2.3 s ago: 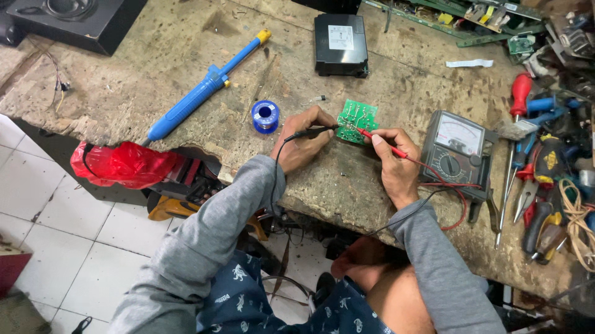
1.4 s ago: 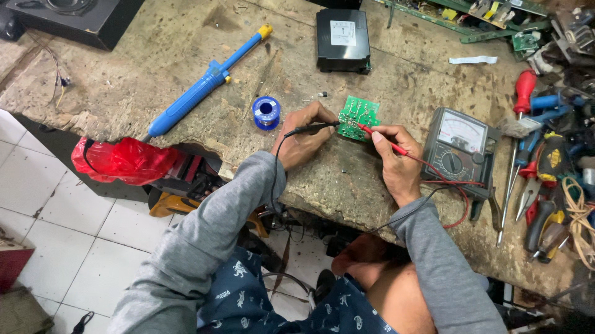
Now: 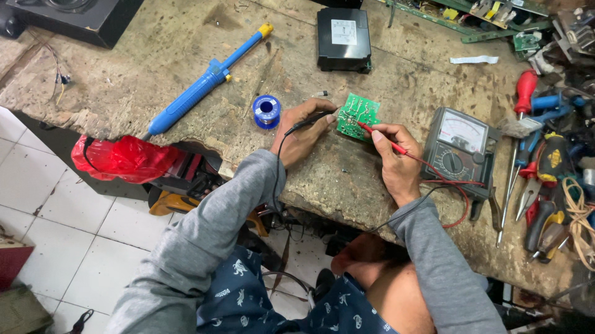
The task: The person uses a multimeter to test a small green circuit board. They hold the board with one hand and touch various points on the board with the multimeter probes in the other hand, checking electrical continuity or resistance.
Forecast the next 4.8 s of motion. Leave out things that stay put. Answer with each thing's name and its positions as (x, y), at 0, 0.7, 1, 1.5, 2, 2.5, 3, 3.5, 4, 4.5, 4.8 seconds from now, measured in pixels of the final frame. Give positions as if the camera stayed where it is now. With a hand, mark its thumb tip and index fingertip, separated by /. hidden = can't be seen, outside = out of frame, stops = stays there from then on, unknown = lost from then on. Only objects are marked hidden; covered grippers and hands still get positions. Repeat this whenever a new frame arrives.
black multimeter probe: (310, 121) (307, 122) (312, 128) (316, 137) (318, 138) (319, 138) (320, 137) (319, 137) (319, 135) (309, 128) (307, 122)
left hand: (331, 115)/(336, 106) (330, 115)/(336, 108) (330, 117)/(336, 108) (336, 133)/(336, 112) (334, 132)/(335, 119) (334, 132)/(335, 120) (335, 132)/(336, 114) (336, 132)/(336, 115) (335, 129)/(336, 112) (336, 129)/(338, 116) (335, 127)/(335, 119)

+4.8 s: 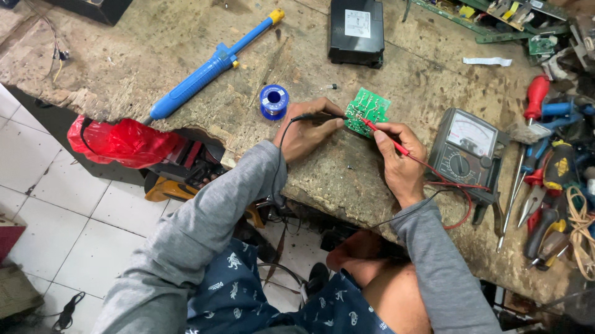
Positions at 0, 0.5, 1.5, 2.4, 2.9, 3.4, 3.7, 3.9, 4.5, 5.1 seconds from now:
red multimeter probe: (386, 137) (413, 126) (402, 128) stops
black multimeter probe: (316, 116) (326, 135) (318, 124) stops
left hand: (344, 122)/(344, 114) (344, 122)/(345, 102) (355, 125)/(360, 94) (353, 125)/(359, 98) (353, 124)/(359, 98) (352, 124)/(358, 96) (352, 122)/(360, 90) (351, 121)/(359, 90) (349, 122)/(359, 91) (347, 127)/(352, 82)
right hand: (378, 131)/(378, 125) (381, 131)/(405, 110) (373, 136)/(396, 107) (375, 135)/(399, 107) (377, 134)/(395, 117) stops

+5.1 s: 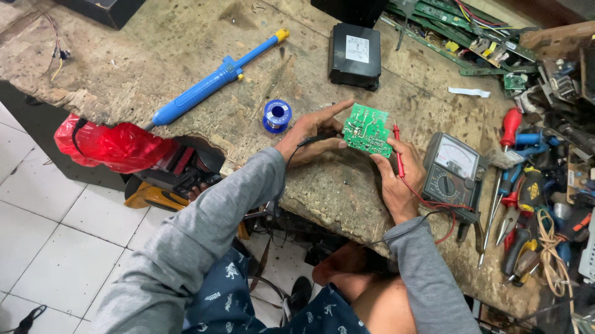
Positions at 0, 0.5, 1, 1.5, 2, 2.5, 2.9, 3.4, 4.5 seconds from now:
small green circuit board: (367, 130) (366, 132) (363, 134) (365, 141) stops
black multimeter probe: (318, 139) (318, 139) (320, 139) (324, 147) (325, 149) (325, 150) (325, 150) (323, 146) (318, 135)
left hand: (348, 145)/(354, 103) (345, 144)/(352, 104) (346, 147)/(355, 107) (346, 153)/(358, 115) (347, 155)/(359, 116) (348, 156)/(360, 118) (347, 156)/(359, 117) (348, 148)/(358, 123) (338, 132)/(349, 120)

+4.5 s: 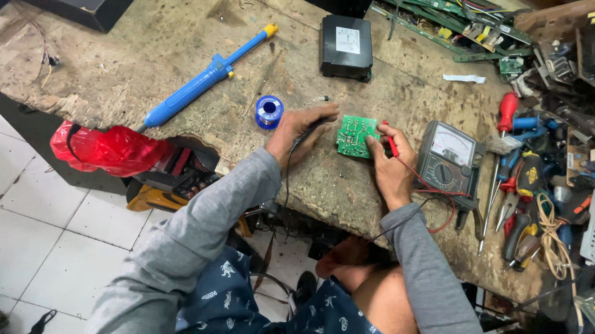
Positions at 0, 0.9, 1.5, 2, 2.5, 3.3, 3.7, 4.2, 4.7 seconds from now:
red multimeter probe: (390, 140) (397, 160) (400, 162) (399, 160) (395, 156) (409, 155) (405, 150) (385, 165) (381, 162)
left hand: (329, 126)/(340, 113) (343, 147)/(345, 138) stops
right hand: (370, 138)/(379, 126) (390, 153)/(385, 147) (391, 153)/(388, 151) (391, 152)/(391, 150) (388, 150)/(386, 144) (407, 147)/(401, 138) (390, 144)/(392, 133) (376, 155)/(373, 151) (372, 155)/(369, 151)

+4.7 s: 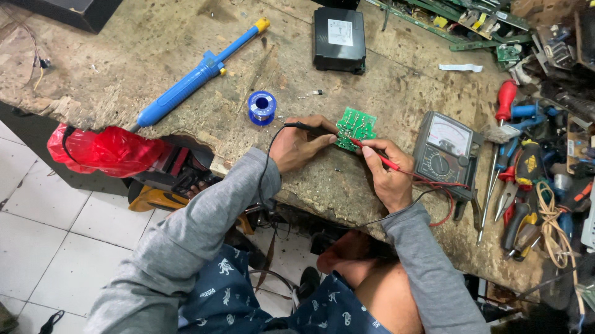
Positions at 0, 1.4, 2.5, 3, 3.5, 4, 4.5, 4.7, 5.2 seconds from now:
right hand: (366, 148)/(363, 143) (368, 145)/(363, 142) (367, 145)/(363, 140) (367, 145)/(363, 141) (372, 147)/(368, 146) (379, 144)/(374, 143) (376, 144)/(372, 142) (372, 145)/(368, 143) (367, 147)/(364, 144)

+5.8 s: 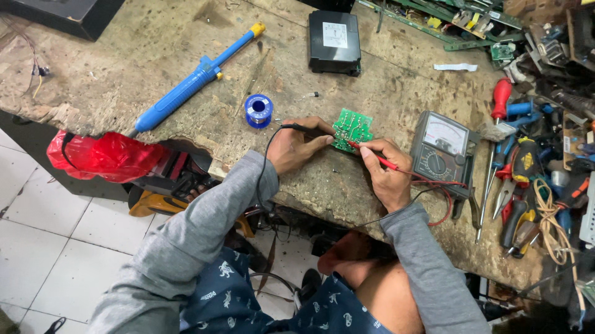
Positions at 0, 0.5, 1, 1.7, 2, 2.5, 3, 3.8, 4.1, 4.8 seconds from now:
small green circuit board: (352, 131) (354, 133) (352, 133) (357, 120) (358, 120) (357, 121) (361, 112) (363, 124) stops
red multimeter probe: (373, 155) (394, 145) (386, 143) (392, 141) (394, 141) (393, 142) (381, 149) (395, 153) (402, 150) (405, 152)
black multimeter probe: (305, 129) (305, 130) (307, 139) (337, 147) (338, 148) (337, 151) (320, 164) (309, 155) stops
left hand: (332, 139)/(334, 133) (332, 139)/(335, 133) (327, 123)/(336, 114) (352, 137)/(358, 116) (353, 139)/(360, 116) (357, 145)/(359, 118) (348, 139)/(353, 119) (346, 134)/(357, 146) (350, 139)/(359, 150) (347, 141)/(357, 145)
right hand: (363, 147)/(361, 144) (389, 136)/(385, 126) (363, 138)/(375, 125) (369, 131)/(381, 121) (370, 131)/(382, 121) (372, 131)/(383, 121) (367, 137)/(363, 132) (383, 138)/(381, 136) (384, 139)/(389, 135) (384, 141)/(392, 135)

